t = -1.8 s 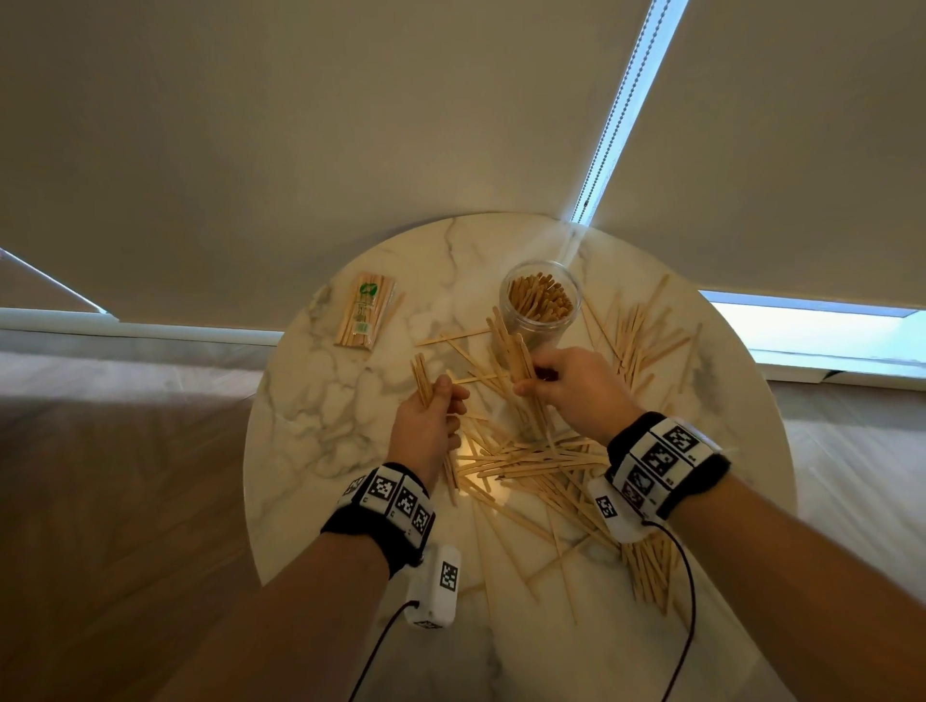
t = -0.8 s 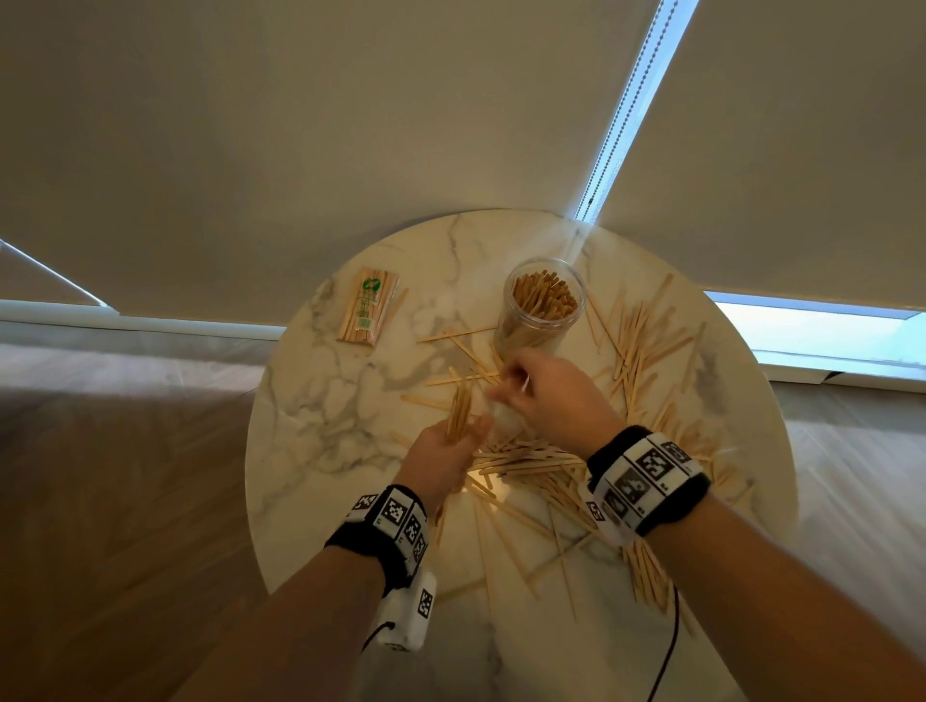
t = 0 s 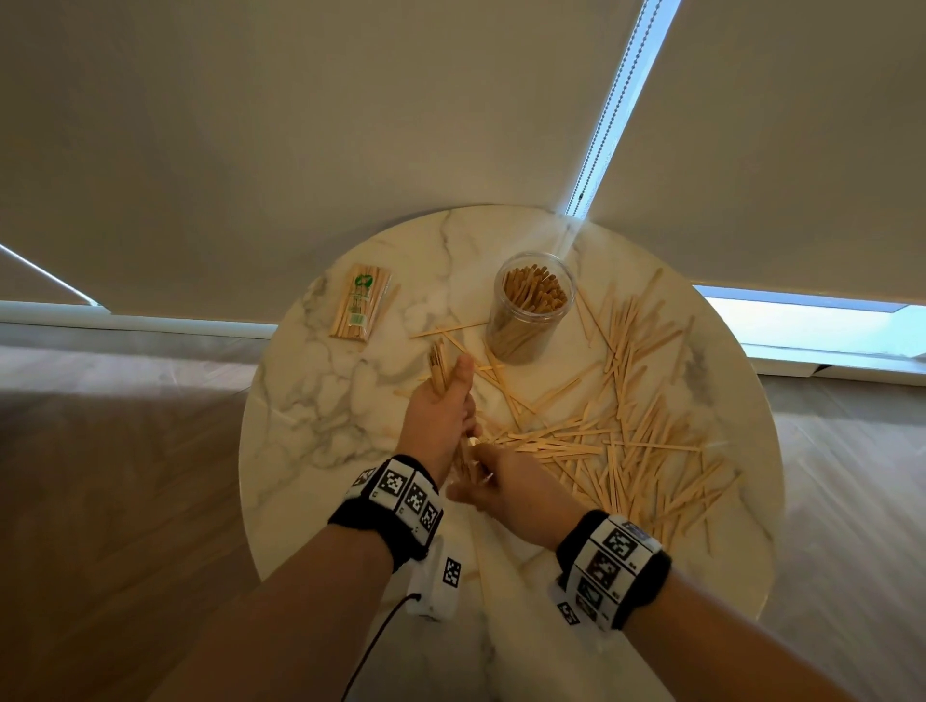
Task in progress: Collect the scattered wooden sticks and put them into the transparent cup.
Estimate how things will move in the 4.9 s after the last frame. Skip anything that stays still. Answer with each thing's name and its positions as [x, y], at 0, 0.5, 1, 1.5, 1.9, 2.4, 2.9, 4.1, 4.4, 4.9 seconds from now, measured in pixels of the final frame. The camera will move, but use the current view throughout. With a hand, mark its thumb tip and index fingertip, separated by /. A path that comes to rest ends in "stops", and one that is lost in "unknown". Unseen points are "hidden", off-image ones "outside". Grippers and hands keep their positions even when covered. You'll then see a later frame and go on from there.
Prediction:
bundle of wooden sticks: [453, 411] [460, 385] [462, 418] [494, 447] [513, 407] [563, 315] [535, 286] hidden hidden hidden
thick bundle of wooden sticks: [593, 463] [593, 463] [593, 463] [593, 463] [593, 463] [593, 463] [593, 463] [593, 463] [597, 474] [554, 460]
left hand: [468, 352]/[461, 399] [483, 347]/[483, 383] [488, 423]/[473, 448] [524, 471]/[506, 473] [475, 354]/[502, 394] [471, 325]/[490, 333] [567, 323]/[507, 263] [534, 428]/[510, 397] [558, 475]/[528, 402] [534, 466]/[515, 413]
right hand: [448, 486]/[463, 478] [467, 480]/[471, 469] [508, 377]/[508, 378] [492, 409]/[509, 437] [554, 363]/[560, 406] [578, 293]/[589, 320] [536, 259]/[559, 265] [586, 438]/[608, 445] [588, 509]/[649, 500] [553, 479]/[578, 459]

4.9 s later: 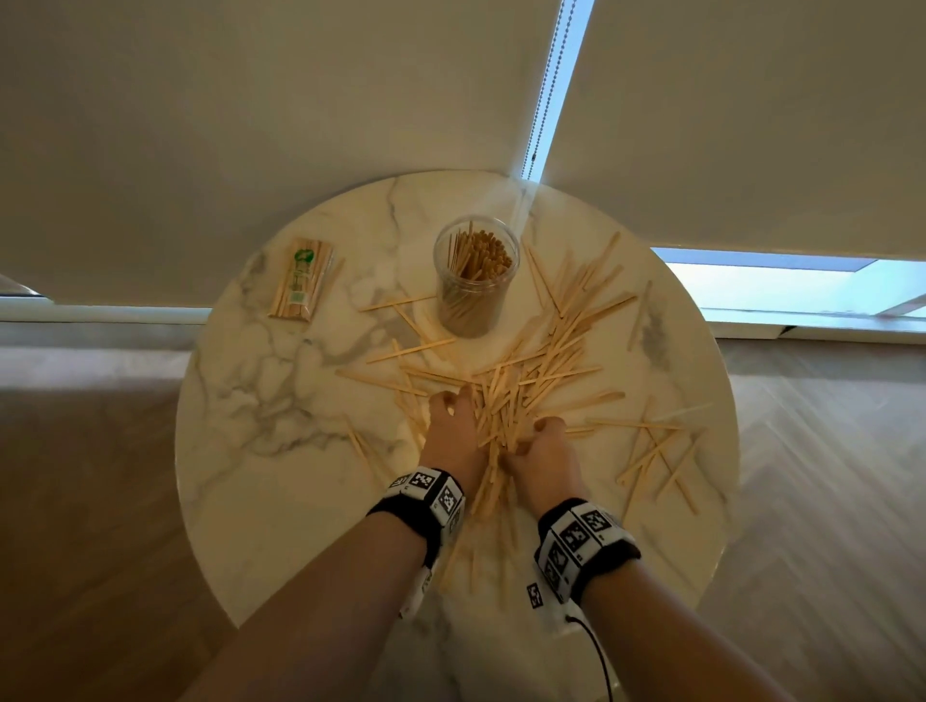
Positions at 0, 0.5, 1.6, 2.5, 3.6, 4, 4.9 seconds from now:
thick bundle of wooden sticks: [496, 434] [481, 425] [451, 433] [429, 437] [426, 408] [417, 385] [381, 335]
left hand: [486, 441]/[467, 388] [483, 402]/[474, 409] [455, 410]/[453, 403] [446, 401]/[446, 402] [455, 369]/[447, 378] [436, 357]/[436, 369] [399, 280]/[405, 324]
right hand: [505, 453]/[531, 431] [493, 420]/[488, 417] [469, 428]/[495, 379] [480, 381]/[471, 340] [451, 432]/[449, 444] [425, 442]/[443, 430] [450, 460]/[459, 461]

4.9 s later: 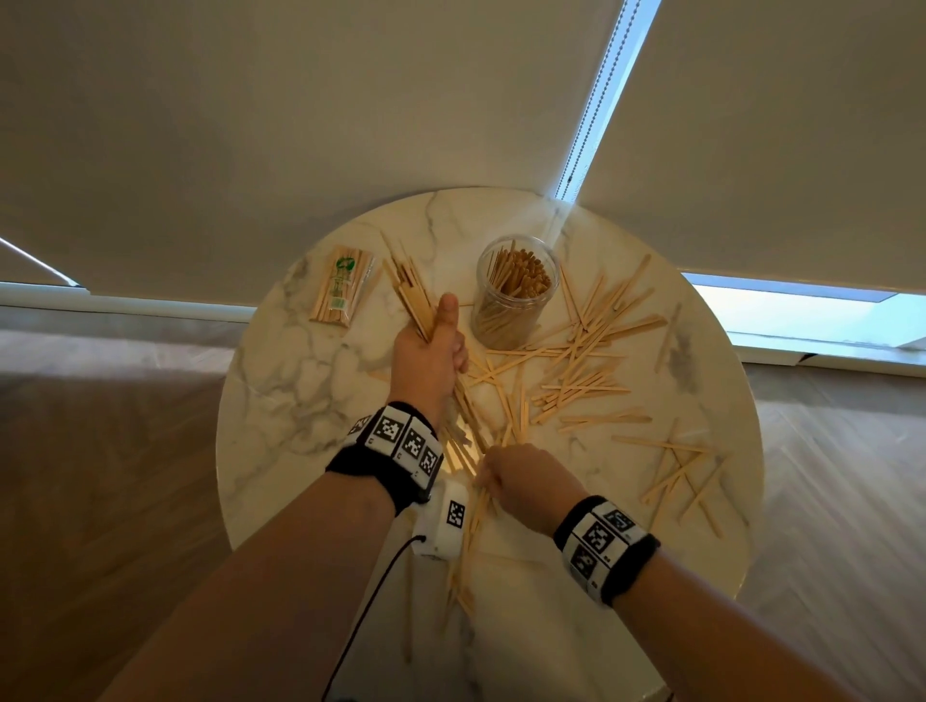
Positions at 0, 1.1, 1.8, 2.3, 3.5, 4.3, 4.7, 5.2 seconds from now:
thick bundle of wooden sticks: [437, 347] [453, 315] [491, 390] [503, 392] [516, 338] [502, 278] [504, 276] [510, 272]
left hand: [449, 295]/[453, 337] [496, 307]/[494, 340] [506, 412]/[487, 441] [519, 400]/[522, 392] [463, 294]/[488, 317] [542, 317]/[495, 253] [537, 318]/[493, 253] [533, 314]/[486, 257]
right hand: [482, 469]/[488, 471] [457, 446]/[458, 437] [532, 285]/[519, 282] [483, 352]/[512, 376] [546, 306]/[554, 357] [501, 254]/[505, 258] [507, 262]/[496, 271] [525, 252]/[516, 255]

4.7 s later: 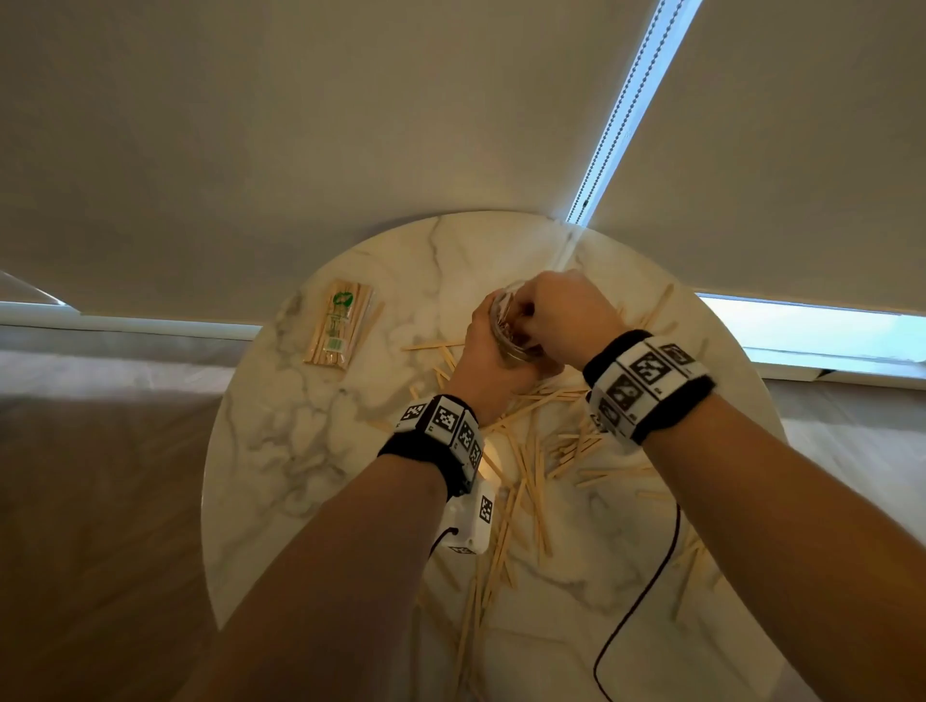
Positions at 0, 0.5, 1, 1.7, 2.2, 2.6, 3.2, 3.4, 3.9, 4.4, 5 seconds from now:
thin bundle of wooden sticks: [506, 514] [506, 514] [506, 514] [478, 497] [470, 508] [454, 491] [454, 476] [445, 467] [487, 462] [502, 451] [500, 471]
left hand: [557, 374]/[505, 296] [552, 368]/[498, 300] [423, 510]/[409, 525] [473, 531]/[453, 502] [464, 522]/[463, 506] [444, 490]/[453, 494] [449, 479]/[463, 465] [440, 473]/[454, 458] [488, 500]/[502, 512] [514, 494]/[522, 487] [512, 503]/[523, 496]
right hand: [521, 310]/[510, 318] [543, 302]/[532, 303] [546, 519]/[563, 514] [495, 532]/[493, 529] [473, 537]/[470, 527] [468, 520]/[484, 504] [470, 538]/[476, 551] [491, 541]/[489, 556] [503, 462]/[493, 472] [512, 463]/[509, 456] [507, 479]/[487, 482]

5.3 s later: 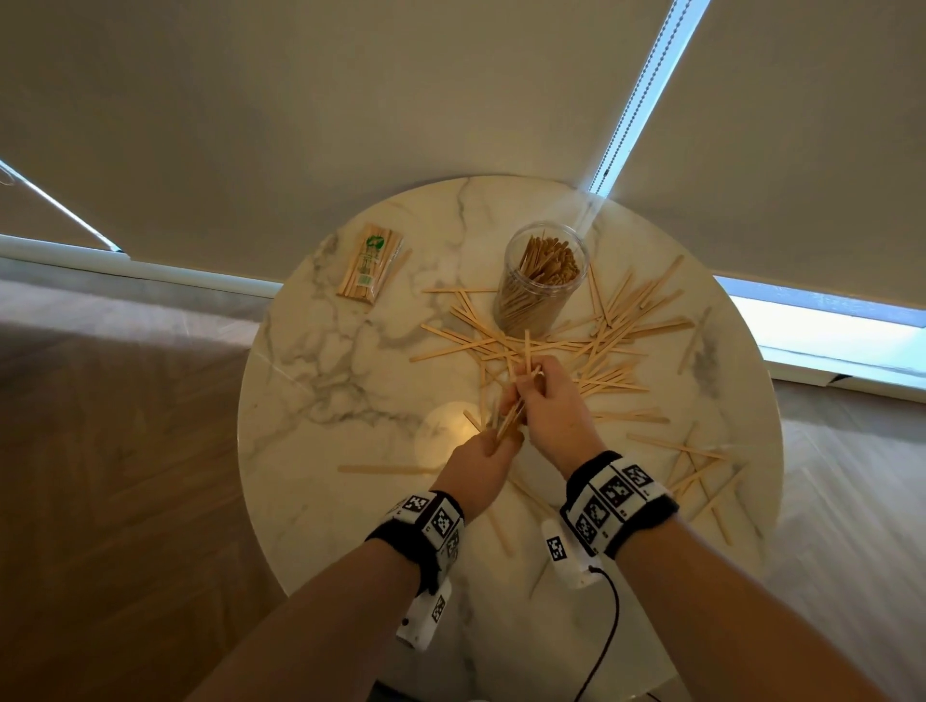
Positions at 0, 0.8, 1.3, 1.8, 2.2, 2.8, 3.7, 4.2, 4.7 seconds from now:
thin bundle of wooden sticks: [511, 412] [461, 423] [415, 449] [419, 424] [442, 425] [434, 407] [469, 430] [487, 420] [518, 420]
left hand: [520, 426]/[514, 457] [466, 390]/[467, 405] [412, 469]/[403, 452] [425, 428]/[429, 430] [466, 403]/[462, 421] [442, 393]/[447, 419] [478, 434]/[474, 439] [498, 404]/[502, 411] [534, 427]/[526, 441]
right hand: [523, 373]/[513, 371] [479, 428]/[471, 424] [492, 500]/[502, 475] [516, 466]/[514, 456] [510, 448]/[514, 446] [559, 491]/[574, 500] [535, 455]/[544, 430] [508, 408]/[506, 392] [536, 375]/[528, 371]

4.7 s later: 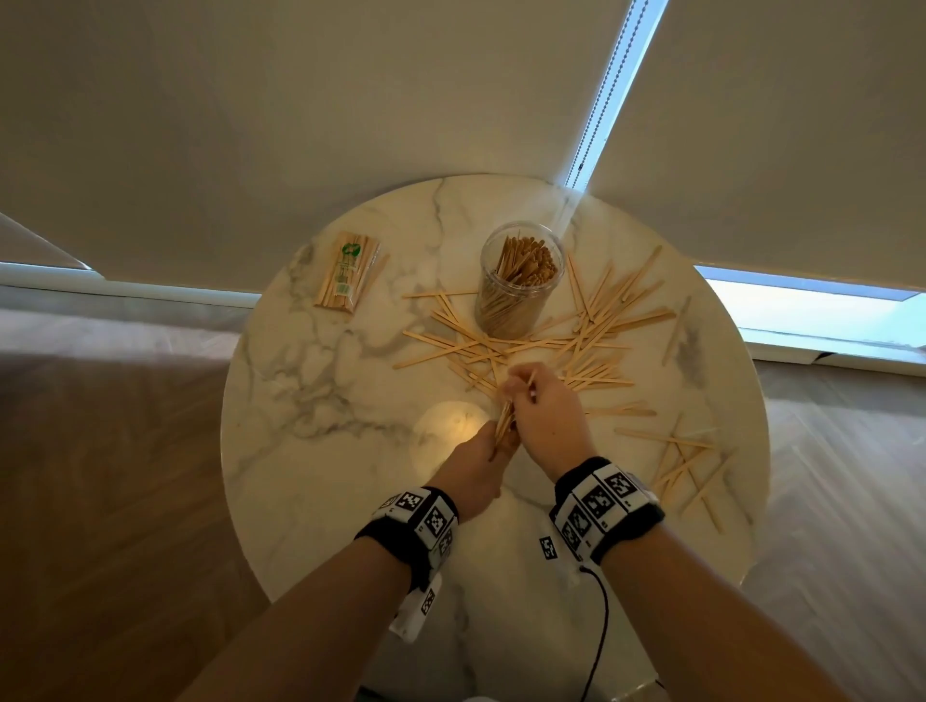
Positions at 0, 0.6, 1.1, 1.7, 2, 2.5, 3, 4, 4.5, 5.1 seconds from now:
thin bundle of wooden sticks: [503, 423] [497, 422] [487, 437] [465, 426] [464, 438] [465, 432] [437, 388] [448, 385] [491, 436] [522, 393]
small bunch of wooden sticks: [683, 466] [692, 465] [616, 403] [564, 422] [549, 449] [474, 446] hidden hidden hidden hidden
left hand: [520, 429]/[513, 443] [516, 409]/[507, 437] [500, 397]/[496, 416] [483, 401]/[477, 428] [474, 400]/[481, 420] [480, 390]/[486, 401] [454, 351]/[449, 383] [478, 380]/[460, 412] [517, 456]/[510, 448] [517, 352]/[501, 373]
right hand: [519, 376]/[511, 373] [683, 450]/[745, 478] [617, 426]/[634, 420] [581, 457]/[577, 445] [547, 452]/[543, 453] [472, 433]/[463, 420] [456, 471]/[461, 460] [480, 454]/[488, 463] [486, 403]/[505, 430] [565, 360]/[570, 395]

